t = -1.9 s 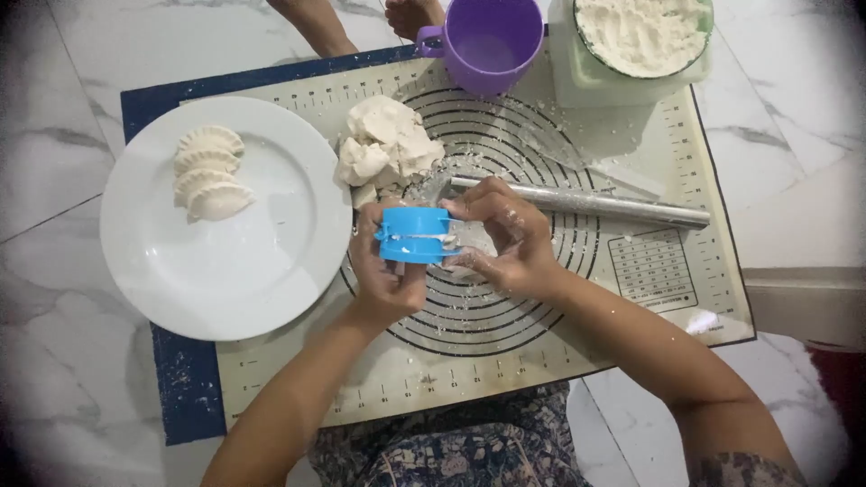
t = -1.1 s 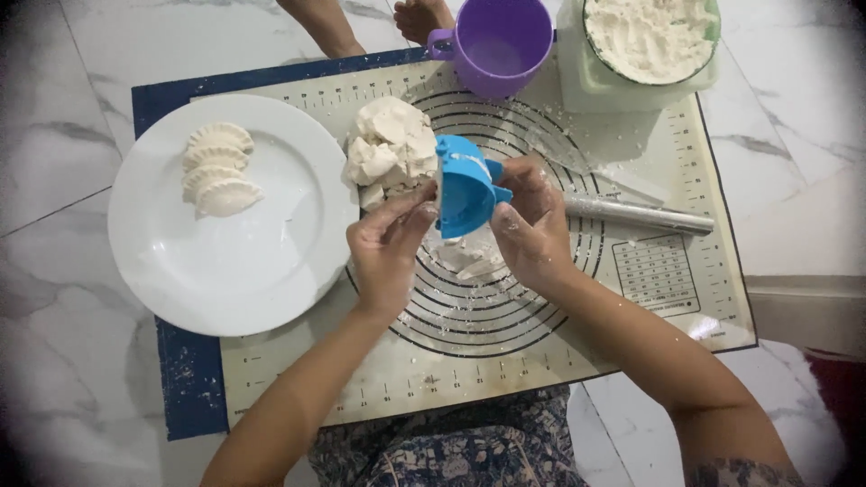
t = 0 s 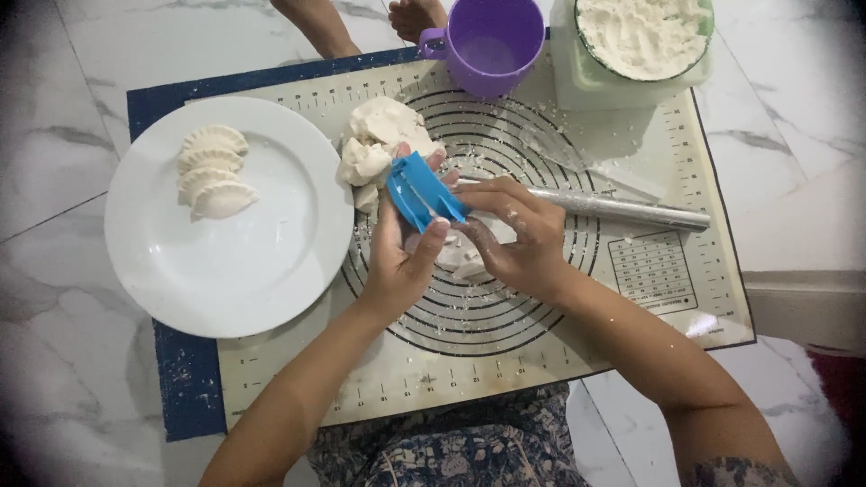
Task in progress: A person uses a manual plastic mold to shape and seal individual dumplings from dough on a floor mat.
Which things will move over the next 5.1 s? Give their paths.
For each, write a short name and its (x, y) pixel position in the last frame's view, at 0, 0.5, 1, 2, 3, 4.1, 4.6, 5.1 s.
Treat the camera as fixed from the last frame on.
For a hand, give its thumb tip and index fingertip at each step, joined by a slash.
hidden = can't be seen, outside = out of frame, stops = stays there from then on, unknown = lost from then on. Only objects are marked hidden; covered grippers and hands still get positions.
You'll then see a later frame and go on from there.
blue plastic dumpling mold: (422, 192) (427, 194) (428, 194) (415, 198) (403, 191) (408, 202) (406, 216) (413, 232)
translucent plastic knife: (595, 168) (595, 168) (595, 168) (589, 155) (559, 189) (521, 206) stops
molded piece of dumpling dough: (419, 193) (427, 200) (429, 201) (415, 202) (402, 190) (409, 203) (412, 215) (424, 236)
left hand: (452, 228)/(415, 153) (440, 224)/(423, 155) (424, 219)/(413, 164) (354, 188)/(404, 183) (355, 168)/(380, 131) (351, 195)/(390, 147) (349, 209)/(399, 160) (365, 242)/(423, 177)
right hand: (452, 218)/(450, 201) (471, 211)/(460, 202) (481, 197)/(472, 181) (576, 148)/(575, 145) (497, 159)/(469, 138) (452, 200)/(451, 182) (455, 203)/(451, 185) (481, 199)/(444, 178)

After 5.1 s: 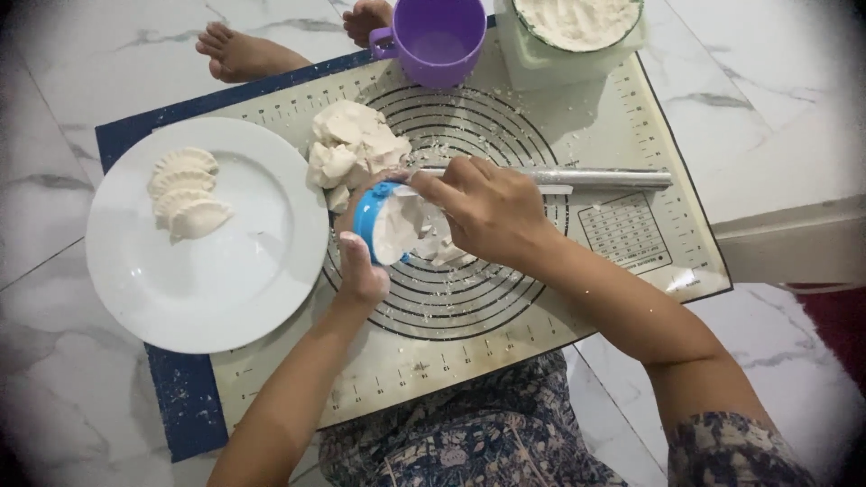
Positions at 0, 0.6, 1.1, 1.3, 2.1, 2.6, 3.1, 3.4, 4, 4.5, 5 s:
blue plastic dumpling mold: (384, 223) (378, 226) (376, 231) (376, 233) (371, 237) (366, 241) (350, 231) (353, 225) (359, 219) (349, 211) (379, 216)
translucent plastic knife: (480, 191) (488, 201) (487, 200) (491, 201) (473, 209) (457, 214) (444, 228) (444, 223) (441, 215) (462, 226) (453, 227)
molded piece of dumpling dough: (395, 226) (394, 225) (391, 230) (391, 232) (386, 232) (381, 230) (362, 225) (363, 220) (369, 217) (352, 213) (391, 226)
left hand: (337, 237)/(389, 171) (393, 235)/(398, 182) (398, 245)/(395, 193) (398, 244)/(393, 192) (392, 247)/(381, 196) (394, 251)/(372, 199) (367, 241)/(340, 192) (359, 239)/(340, 184) (346, 243)/(355, 176) (326, 236)/(339, 173) (366, 223)/(389, 174)
right hand: (447, 185)/(409, 170) (448, 195)/(416, 183) (456, 199)/(411, 182) (456, 199)/(410, 181) (439, 212)/(417, 192) (426, 222)/(417, 223) (422, 235)/(412, 250) (421, 225)/(421, 248) (415, 213)/(408, 237) (430, 211)/(421, 208) (434, 215)/(423, 224)

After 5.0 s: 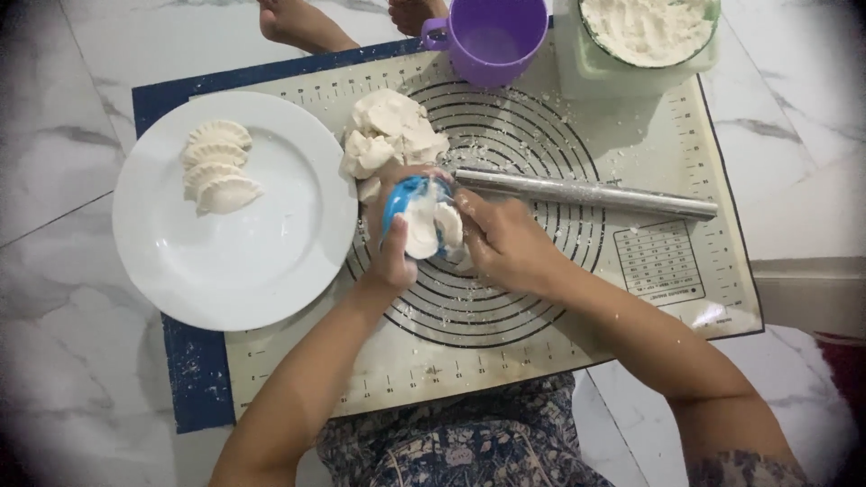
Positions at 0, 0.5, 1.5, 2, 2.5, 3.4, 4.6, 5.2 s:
blue plastic dumpling mold: (415, 212) (396, 190) (402, 217) (402, 219) (400, 229) (402, 254) (380, 210) (397, 227)
translucent plastic knife: (487, 230) (528, 190) (510, 218) (512, 218) (494, 228) (473, 224) (510, 216) (512, 224)
molded piece of dumpling dough: (426, 225) (395, 204) (410, 228) (411, 229) (412, 237) hidden (382, 224) (402, 236)
left hand: (403, 219)/(430, 169) (358, 179)/(401, 125) (427, 227)/(423, 177) (426, 231)/(426, 182) (426, 245)/(428, 190) (430, 272)/(427, 214) (380, 227)/(388, 157) (413, 252)/(405, 180)
right hand: (469, 216)/(456, 223) (489, 177)/(469, 165) (478, 201)/(460, 186) (472, 206)/(461, 196) (459, 225)/(465, 234) (447, 250)/(453, 280) (451, 212)/(470, 222) (458, 207)/(466, 211)

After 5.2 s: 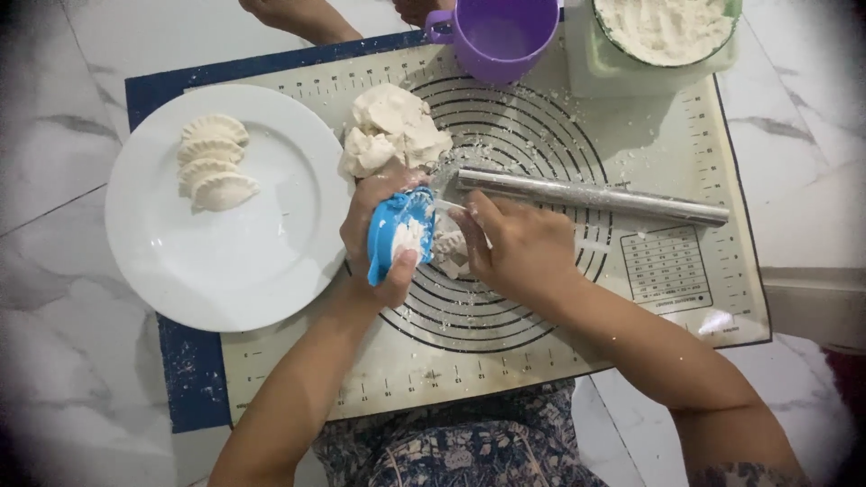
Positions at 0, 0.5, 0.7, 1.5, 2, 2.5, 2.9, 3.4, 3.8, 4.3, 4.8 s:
blue plastic dumpling mold: (402, 231) (391, 222) (388, 221) (418, 232) (395, 247) (394, 234) (388, 230) (397, 238) stops
translucent plastic knife: (521, 227) (491, 245) (509, 227) (529, 226) (493, 236) (502, 228) (488, 243) (506, 227) (502, 234) (505, 229) (509, 229)
molded piece of dumpling dough: (407, 241) (395, 236) (391, 235) (422, 248) (406, 250) (398, 245) (388, 242) (401, 248) stops
left hand: (419, 258)/(411, 182) (403, 249)/(403, 174) (400, 246)/(397, 169) (429, 248)/(443, 196) (421, 261)/(418, 198) (408, 268)/(406, 192) (403, 265)/(401, 181) (420, 277)/(414, 193) (416, 273)/(413, 191) (412, 271)/(420, 191) (414, 272)/(425, 194)
right hand: (465, 210)/(473, 212) (442, 237)/(452, 240) (454, 227)/(473, 230) (487, 209)/(474, 195) (455, 234)/(455, 250) (459, 216)/(467, 228) (448, 229)/(450, 236) (458, 210)/(468, 220) (452, 219)/(459, 225) (455, 216)/(460, 219) (457, 213)/(458, 212)

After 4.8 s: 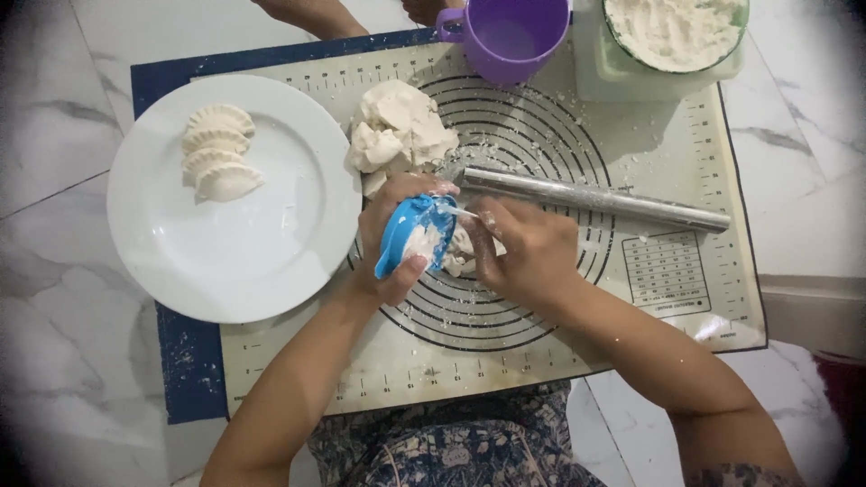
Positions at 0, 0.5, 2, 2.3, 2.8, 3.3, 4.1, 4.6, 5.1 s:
blue plastic dumpling mold: (417, 234) (420, 231) (423, 212) (428, 221) (394, 195) (425, 206) (434, 216) (434, 221) (437, 238)
translucent plastic knife: (522, 230) (517, 235) (495, 308) (502, 297) (496, 231) (525, 209) (518, 207) (520, 212) (525, 205)
molded piece of dumpling dough: (421, 245) (425, 245) (439, 223) (452, 217) (475, 252) stops
left hand: (430, 270)/(442, 193) (421, 261)/(450, 192) (433, 241)/(433, 165) (451, 241)/(442, 169) (366, 201)/(382, 133) (385, 184)/(440, 142) (402, 188)/(447, 168) (408, 189)/(451, 169) (419, 194)/(460, 200)
right hand: (471, 213)/(471, 212) (470, 222)/(469, 218) (458, 247)/(451, 275) (468, 231)/(461, 253) (472, 217)/(453, 236) (496, 190)/(487, 177) (492, 197)/(481, 185) (499, 201)/(484, 186) (496, 204)/(477, 192)

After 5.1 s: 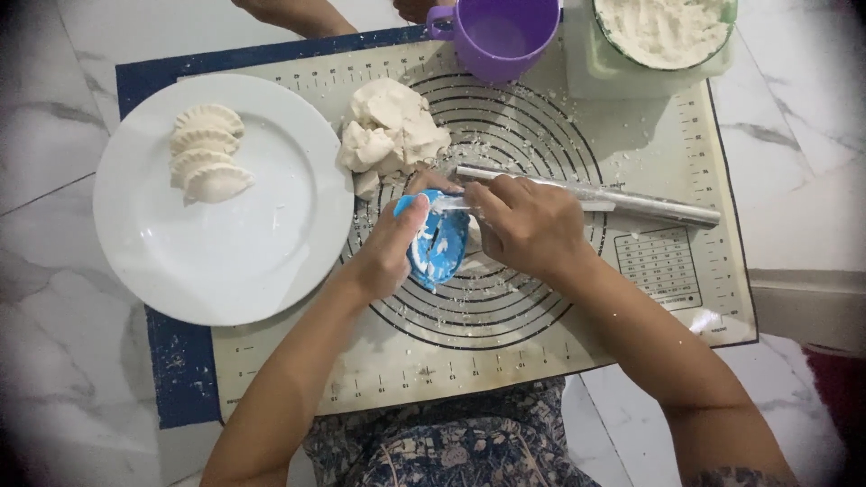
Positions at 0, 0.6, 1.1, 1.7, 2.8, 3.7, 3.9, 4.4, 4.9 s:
blue plastic dumpling mold: (436, 238) (434, 245) (426, 264) (432, 263) (417, 214) (412, 216) (402, 214) (397, 206) (404, 206)
translucent plastic knife: (522, 204) (514, 201) (510, 201) (522, 184) (538, 178) (505, 203) (487, 225) (494, 221) (491, 242)
left hand: (418, 195)/(458, 200) (419, 180)/(455, 237) (424, 199)/(460, 220) (424, 196)/(436, 188) (383, 223)/(421, 147) (394, 218)/(429, 136) (383, 217)/(411, 134) (333, 194)/(391, 128) (336, 189)/(392, 148)
right hand: (494, 203)/(475, 192) (470, 194)/(452, 192) (450, 210)/(443, 214) (452, 197)/(458, 214) (448, 208)/(481, 188) (465, 209)/(451, 198) (443, 238)/(444, 229) (443, 239)/(449, 225) (436, 247)/(428, 239)

